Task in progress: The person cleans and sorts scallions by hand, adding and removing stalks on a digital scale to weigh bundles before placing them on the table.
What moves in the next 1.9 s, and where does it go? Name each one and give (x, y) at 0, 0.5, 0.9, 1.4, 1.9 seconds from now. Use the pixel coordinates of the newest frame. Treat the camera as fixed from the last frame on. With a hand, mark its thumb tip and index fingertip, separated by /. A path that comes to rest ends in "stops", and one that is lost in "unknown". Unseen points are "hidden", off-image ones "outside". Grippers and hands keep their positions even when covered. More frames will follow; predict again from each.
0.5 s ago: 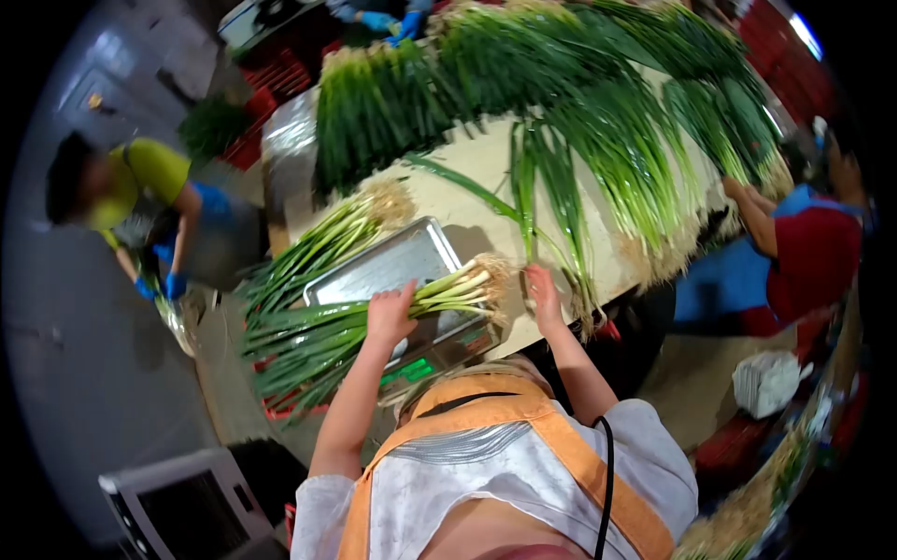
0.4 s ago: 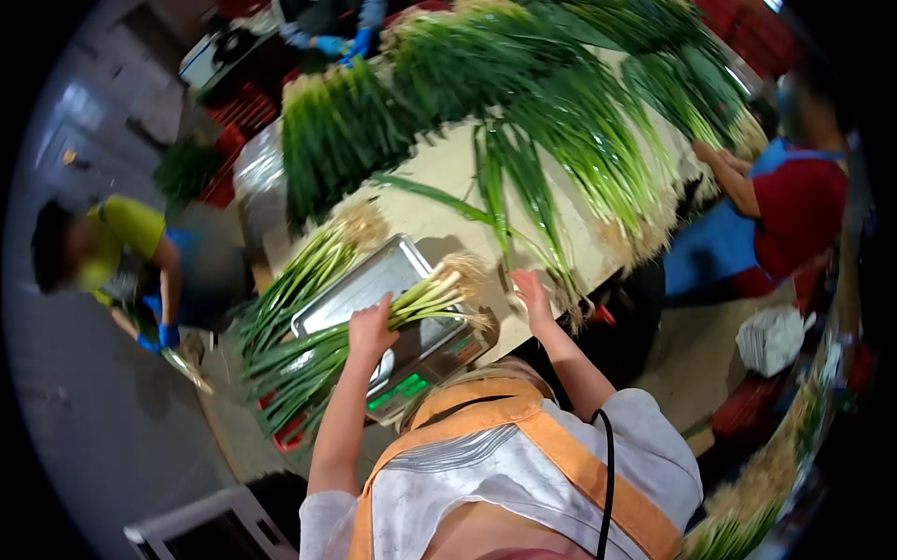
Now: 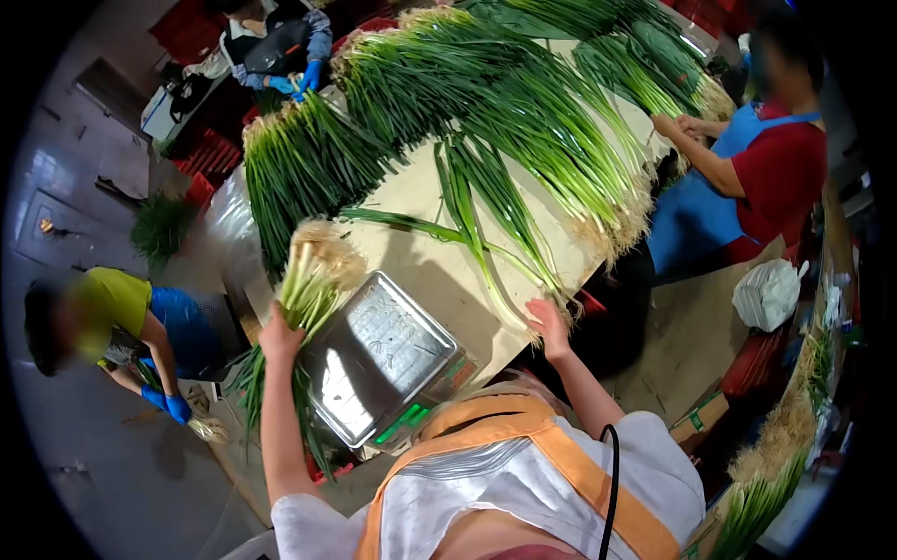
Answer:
bundle of scallions: (287, 329) (262, 317) (277, 317) (275, 336) (275, 336)
small bunch of loose scallions: (488, 224) (488, 224) (488, 224) (488, 224) (514, 229)
left hand: (297, 332)/(273, 303) (268, 305)/(241, 288) (282, 305)/(249, 294) (303, 361)/(275, 349) (350, 385)/(322, 373)
right hand: (550, 302)/(533, 300) (612, 349)/(598, 348) (569, 341)/(564, 337) (503, 311)/(508, 296) (553, 268)/(556, 261)

